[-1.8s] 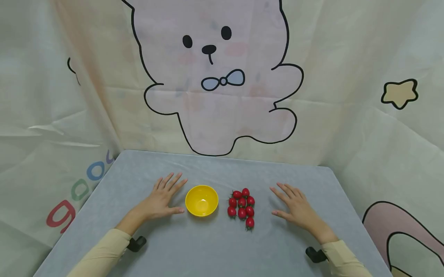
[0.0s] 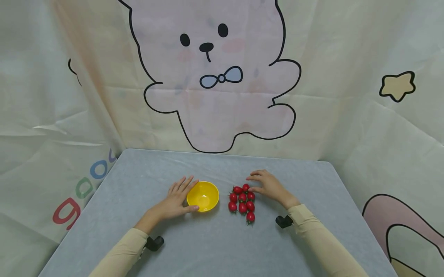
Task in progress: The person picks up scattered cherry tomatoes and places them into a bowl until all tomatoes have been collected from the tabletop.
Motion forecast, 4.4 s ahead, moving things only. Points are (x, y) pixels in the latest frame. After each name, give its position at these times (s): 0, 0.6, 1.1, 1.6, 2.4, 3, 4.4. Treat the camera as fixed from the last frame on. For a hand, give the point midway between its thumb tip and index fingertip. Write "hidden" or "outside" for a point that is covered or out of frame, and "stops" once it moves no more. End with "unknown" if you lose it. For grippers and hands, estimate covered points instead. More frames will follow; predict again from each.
red cherry tomato: (246, 188) (246, 188) (246, 188) (247, 187) (247, 183) (243, 182) (218, 180)
right hand: (250, 187) (249, 188) (249, 189) (249, 191) (250, 186) (246, 184) (221, 183)

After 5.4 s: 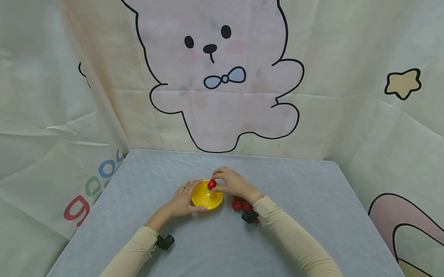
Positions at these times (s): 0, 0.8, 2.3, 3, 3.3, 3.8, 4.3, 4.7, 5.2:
red cherry tomato: (212, 185) (207, 189) (203, 196) stops
right hand: (213, 187) (209, 191) (226, 185) (238, 185) (241, 184) (243, 184) (244, 187) (244, 189) (244, 191)

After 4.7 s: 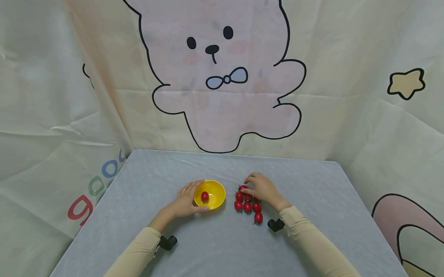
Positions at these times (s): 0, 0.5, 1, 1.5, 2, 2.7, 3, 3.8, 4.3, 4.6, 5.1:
red cherry tomato: (243, 189) (243, 189) (244, 189) (245, 184) (243, 179) (234, 176) (231, 177) (226, 178) (222, 181) (221, 183) (218, 185)
right hand: (246, 189) (246, 191) (247, 192) (247, 188) (246, 183) (237, 180) (233, 180) (228, 182) (224, 184) (223, 185) (219, 187)

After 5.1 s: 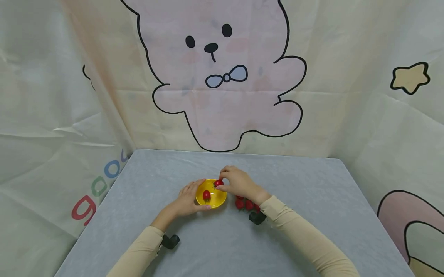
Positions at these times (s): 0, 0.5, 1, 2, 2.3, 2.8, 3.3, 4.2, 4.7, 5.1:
red cherry tomato: (219, 184) (217, 186) (216, 188) (215, 189) (217, 198) stops
right hand: (220, 186) (219, 189) (218, 191) (217, 191) (217, 192) (218, 189) (221, 183) (230, 180) (235, 183) (239, 185)

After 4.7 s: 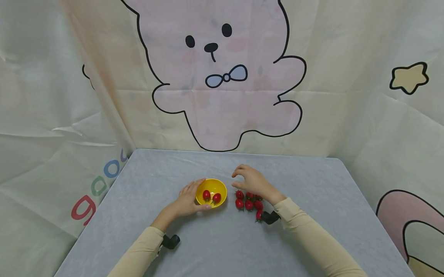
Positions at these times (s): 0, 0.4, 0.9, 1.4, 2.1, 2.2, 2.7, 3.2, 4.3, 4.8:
right hand: (235, 183) (239, 185) (242, 189) (242, 193) (242, 195) (242, 195) (241, 196) (240, 198) (241, 194) (240, 189)

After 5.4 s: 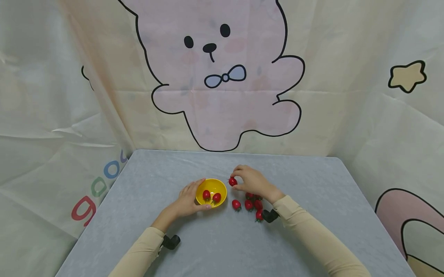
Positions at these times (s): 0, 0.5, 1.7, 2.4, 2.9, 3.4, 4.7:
red cherry tomato: (233, 182) (226, 181) (217, 183) (215, 186) (214, 186) (214, 192) (214, 192)
right hand: (234, 185) (228, 184) (218, 186) (216, 189) (215, 188) (217, 188) (235, 191)

